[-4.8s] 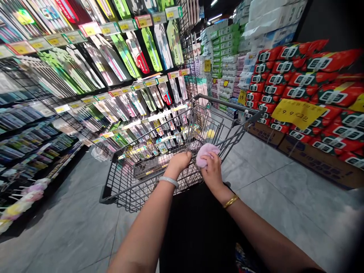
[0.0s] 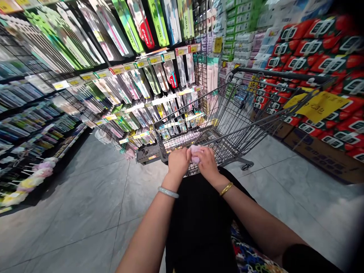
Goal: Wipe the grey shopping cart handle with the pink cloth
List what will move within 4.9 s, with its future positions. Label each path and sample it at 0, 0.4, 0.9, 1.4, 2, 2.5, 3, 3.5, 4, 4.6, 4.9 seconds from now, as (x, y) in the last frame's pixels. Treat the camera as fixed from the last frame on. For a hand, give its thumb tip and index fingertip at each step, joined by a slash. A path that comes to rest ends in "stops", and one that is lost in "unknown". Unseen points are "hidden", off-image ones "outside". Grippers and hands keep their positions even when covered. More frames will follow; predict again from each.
pink cloth: (195, 154) (200, 152) (203, 153) (203, 154) (211, 145) (214, 147) (217, 143) (221, 141) (220, 149) (227, 145) (222, 153)
grey wire shopping cart: (219, 127) (216, 130) (213, 131) (209, 132) (210, 130) (210, 128) (208, 129) (209, 131) stops
left hand: (189, 150)/(185, 156) (190, 151)/(184, 155) (184, 153)/(179, 158) (179, 155)/(174, 160) (177, 155)/(173, 159) (202, 145)/(196, 149) (202, 144)/(194, 151) (200, 145)/(193, 152) stops
right hand: (202, 163)/(193, 157) (209, 160)/(199, 154) (211, 160)/(201, 154) (211, 160)/(202, 154) (216, 155)/(209, 147) (219, 155)/(212, 147) (222, 152)/(216, 143) (224, 151)/(219, 144) (222, 154)/(220, 148) (227, 152)/(226, 145) (225, 155)/(224, 149)

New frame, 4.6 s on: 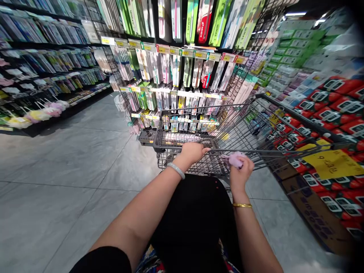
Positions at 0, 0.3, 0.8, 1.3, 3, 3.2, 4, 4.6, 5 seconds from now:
pink cloth: (235, 160) (227, 165) (235, 159) (214, 150) hidden hidden (146, 131) (154, 128) (156, 133)
grey wire shopping cart: (225, 141) (225, 141) (222, 141) (220, 140) (210, 140) (208, 140) (199, 135) (194, 131) (193, 132)
left hand: (211, 149)/(199, 153) (210, 148)/(198, 152) (204, 147)/(193, 152) (202, 147)/(192, 151) (157, 133)/(153, 127) (156, 137)/(150, 128) (151, 142)/(150, 136) stops
right hand: (233, 166)/(235, 159) (229, 168)/(230, 162) (234, 164)/(236, 158) (217, 155)/(214, 147) unknown

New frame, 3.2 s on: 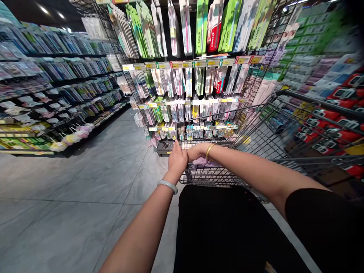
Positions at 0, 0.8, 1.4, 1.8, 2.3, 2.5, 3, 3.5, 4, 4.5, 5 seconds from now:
pink cloth: hidden (172, 144) (179, 139) (180, 145) (179, 136) (178, 131) (175, 121) (175, 119) (180, 116) (185, 117) (200, 114)
grey wire shopping cart: (242, 149) (231, 144) (224, 140) (223, 140) (222, 139) (222, 139) (221, 139) (220, 139) (222, 139) stops
left hand: (184, 149)/(176, 140) (179, 154)/(176, 149) (178, 153)/(175, 147) stops

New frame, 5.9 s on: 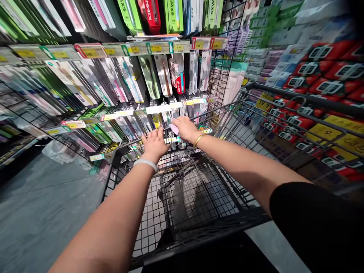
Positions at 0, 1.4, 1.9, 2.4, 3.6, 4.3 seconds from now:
pink cloth: (175, 129) hidden hidden (162, 131) (168, 201) (163, 177)
grey wire shopping cart: (196, 178) (197, 174) (198, 176) (196, 180) (165, 190) (165, 189)
left hand: (169, 143)/(161, 128) (165, 143)/(159, 128) (161, 144)/(159, 128) (153, 144)/(158, 131) (123, 219)/(139, 204) (124, 216)/(135, 205)

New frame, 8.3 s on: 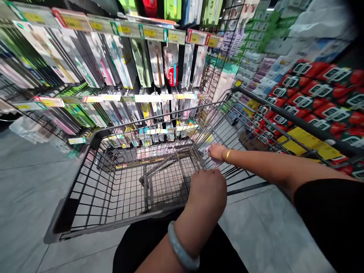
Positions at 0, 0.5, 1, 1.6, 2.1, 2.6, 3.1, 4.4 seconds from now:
pink cloth: (212, 156) (226, 137) (236, 145) (287, 124) (353, 162) (297, 184) (278, 190) (235, 194)
grey wire shopping cart: (165, 171) (177, 169) (187, 172) (192, 178) (191, 183) (199, 190) (220, 206) (204, 171)
left hand: (221, 181)/(219, 175) (223, 179)/(217, 185) (224, 178)/(214, 184) (224, 178)/(214, 184) (224, 179)/(214, 185) (230, 186)/(214, 189) (264, 218)/(236, 170) (244, 201)/(234, 189)
right hand: (217, 164)/(216, 163) (229, 157)/(226, 153) (238, 157)/(241, 153) (280, 152)/(280, 145) (337, 181)/(330, 168) (297, 201)/(300, 180) (286, 204)/(280, 183) (246, 163)/(245, 166)

